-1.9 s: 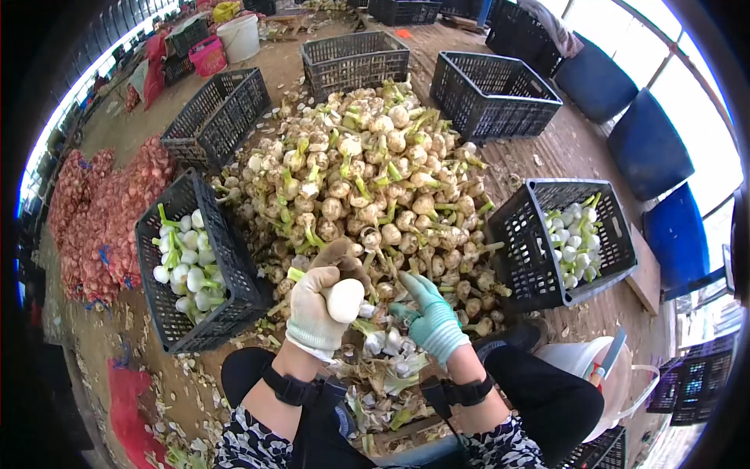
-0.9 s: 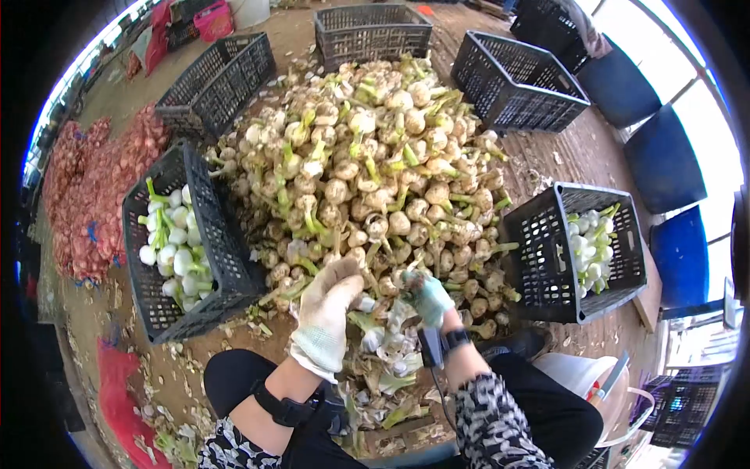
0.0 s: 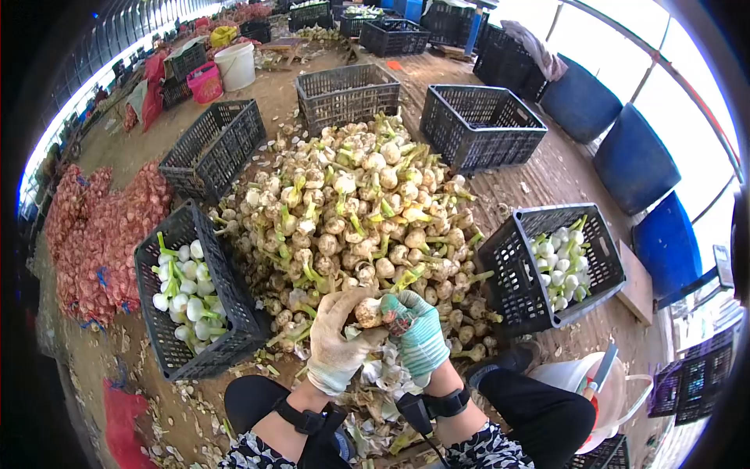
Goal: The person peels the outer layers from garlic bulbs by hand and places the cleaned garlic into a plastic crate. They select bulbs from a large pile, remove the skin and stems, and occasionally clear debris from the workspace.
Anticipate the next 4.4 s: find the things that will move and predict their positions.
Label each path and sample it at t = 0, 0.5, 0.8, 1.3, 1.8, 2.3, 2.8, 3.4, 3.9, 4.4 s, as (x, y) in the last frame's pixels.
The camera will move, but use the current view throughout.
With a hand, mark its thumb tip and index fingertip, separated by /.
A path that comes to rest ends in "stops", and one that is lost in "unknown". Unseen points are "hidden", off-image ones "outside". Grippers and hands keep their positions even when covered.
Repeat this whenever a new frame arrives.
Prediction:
small garlic bulb with green stem: (369, 312) (368, 317) (371, 308) (386, 336) (375, 313) (385, 329) (367, 321) (377, 326) (348, 326) (390, 310)
left hand: (386, 334)/(369, 292) (363, 312)/(368, 300) (377, 311)/(372, 292) (381, 330)/(396, 322) (374, 316)/(377, 299) (374, 325)/(387, 311) (374, 332)/(375, 298) (381, 339)/(378, 311) (335, 303)/(354, 284) (346, 300)/(354, 291)
right hand: (386, 301)/(385, 295) (388, 321)/(386, 310) (383, 314)/(388, 301) (406, 332)/(404, 319) (392, 322)/(393, 302) (407, 326)/(402, 316) (452, 288)/(443, 287) (415, 306)/(409, 302) (392, 314)/(393, 306) (391, 315)/(385, 300)

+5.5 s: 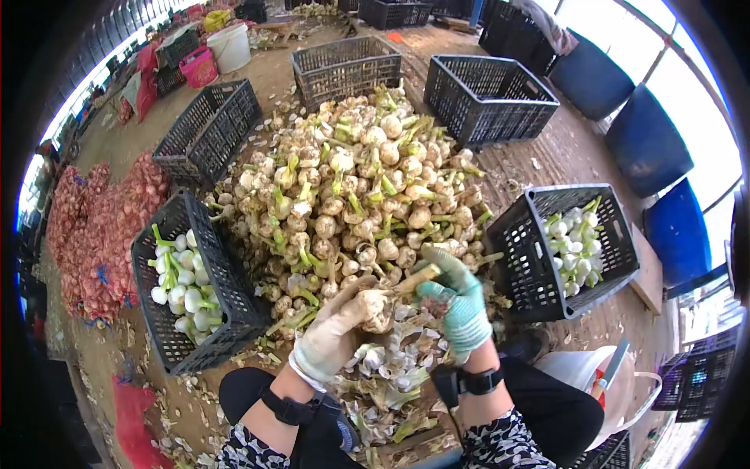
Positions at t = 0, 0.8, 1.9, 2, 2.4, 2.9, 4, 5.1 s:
large garlic bulb with green stem: (375, 310) (374, 304) (391, 320) (368, 316) (359, 320) (362, 322) (345, 321) (173, 286)
left hand: (358, 295)/(381, 284) (391, 337)/(363, 278) (356, 337)/(380, 298) (368, 333)/(370, 283) (377, 344)/(367, 293) (374, 343)/(372, 295) (323, 283)/(336, 275) (196, 287)/(224, 274)
right hand: (426, 282)/(426, 257) (402, 291)/(392, 287) (409, 316)/(407, 295) (427, 295)/(404, 285) (409, 325)/(409, 303) (383, 319)/(386, 310) (379, 317)/(381, 300) (392, 270)/(396, 258)

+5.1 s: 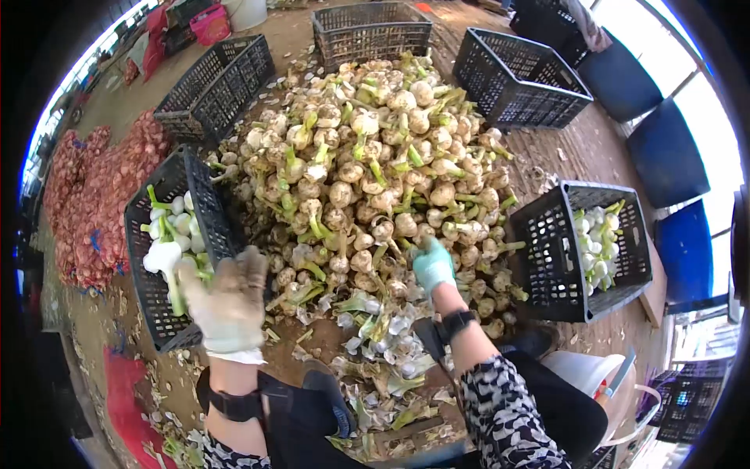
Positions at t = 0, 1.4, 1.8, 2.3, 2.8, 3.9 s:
large garlic bulb with green stem: (163, 258) (184, 271) stops
large garlic bulb with pale stem: hidden (343, 292) (379, 282) (388, 287) (382, 280) (375, 314)
left hand: (187, 263)/(222, 248) (338, 279)/(371, 261) (393, 316)/(371, 249) (401, 321)/(380, 254) (384, 285)/(377, 260) (384, 339)/(387, 269)
right hand: (412, 250)/(417, 236) (407, 270)/(405, 249) (404, 267)/(401, 248) (416, 281)/(412, 266) (410, 287)/(408, 274) (425, 299)/(424, 285)

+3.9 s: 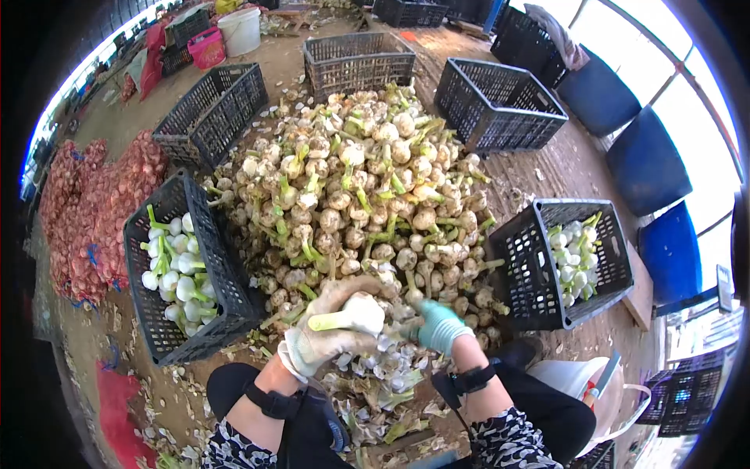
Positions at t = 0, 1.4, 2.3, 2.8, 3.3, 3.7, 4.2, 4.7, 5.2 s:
large garlic bulb with pale stem: (362, 315) (358, 297) (330, 328) (305, 313) (196, 282) (207, 310) stops
garlic bulb with long yellow-green stem: hidden hidden hidden hidden hidden (357, 290) (366, 293) (358, 297) (375, 296)
left hand: (371, 343)/(372, 283) (359, 309)/(355, 273) (321, 289)/(343, 268) (277, 274)/(286, 265) (316, 275)/(316, 266) (353, 289)/(353, 269) (375, 316)/(360, 270) (333, 277)/(358, 278) (362, 295)/(368, 275)
right hand: (409, 313)/(408, 301) (376, 311)/(377, 305) (370, 318)/(375, 269) (319, 340)/(319, 302) (380, 258)/(377, 255) (406, 271)/(392, 256) (386, 286)/(384, 275) (378, 305)/(375, 286) (414, 295)/(406, 284)

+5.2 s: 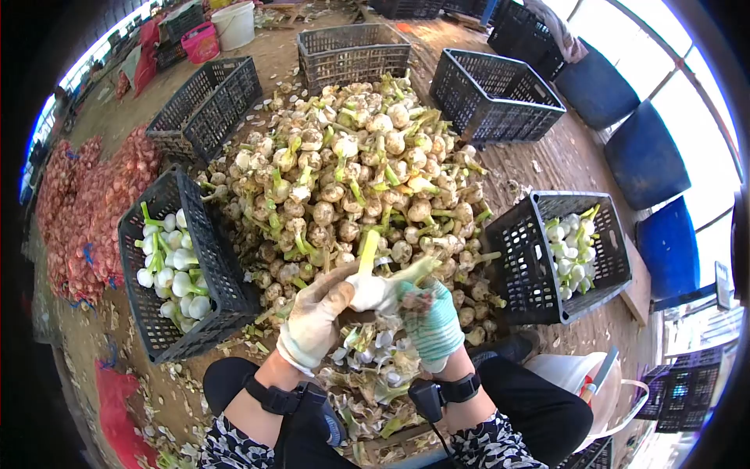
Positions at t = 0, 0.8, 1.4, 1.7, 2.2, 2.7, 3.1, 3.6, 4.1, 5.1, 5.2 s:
garlic bulb with long yellow-green stem: (367, 291) (369, 300) (368, 294) (334, 301) (322, 306) (331, 317) (323, 314) (304, 295) (556, 247) hidden hidden
left hand: (353, 290)/(359, 269) (364, 316)/(368, 277) (367, 311)/(365, 272) (320, 275)/(343, 252) (307, 291)/(332, 241) (319, 303)/(346, 244) (309, 298)/(344, 244) (286, 272)/(315, 232) (306, 264)/(319, 257) (345, 278)/(359, 268) (380, 302)/(353, 258)
right hand: (407, 289)/(399, 278) (379, 296)/(378, 290) (391, 294)/(388, 292) (393, 301)/(392, 292) (377, 303)/(372, 291) (365, 309)/(349, 304) (365, 311)/(362, 285) (353, 362)/(355, 348) (487, 270)/(476, 237) (397, 288)/(396, 269) (399, 285)/(390, 273)

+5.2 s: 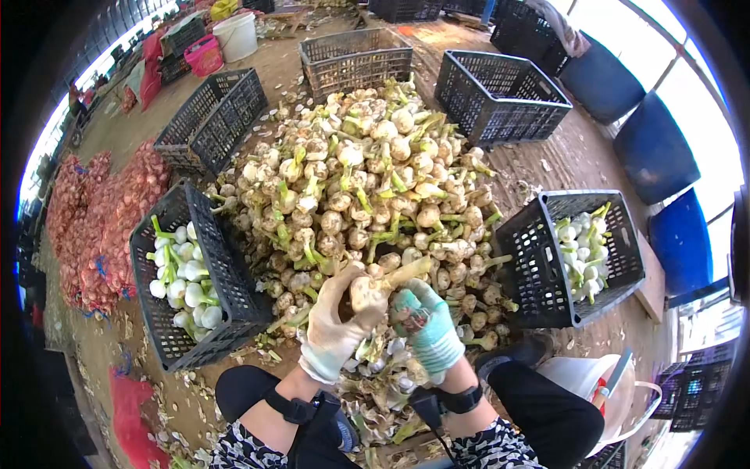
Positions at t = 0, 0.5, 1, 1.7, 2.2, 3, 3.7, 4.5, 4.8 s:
garlic bulb with thick stem: (368, 294) (373, 303) (368, 305) (362, 311) (371, 322) (361, 306) (346, 314) (339, 311) (332, 314)
left hand: (384, 312)/(357, 269) (382, 327)/(366, 276) (376, 315)/(356, 272) (386, 340)/(373, 286) (388, 345)/(381, 298) (371, 306)/(366, 283) (332, 281)/(344, 277) (333, 286)/(334, 268) (323, 284)/(332, 273)
right hand: (405, 294)/(396, 282) (394, 287)/(389, 280) (397, 310)/(394, 295) (402, 324)/(391, 320) (391, 310)/(387, 302) (368, 325)/(380, 321) (362, 318)/(371, 308) (370, 311)/(381, 298) (377, 306)/(378, 298)

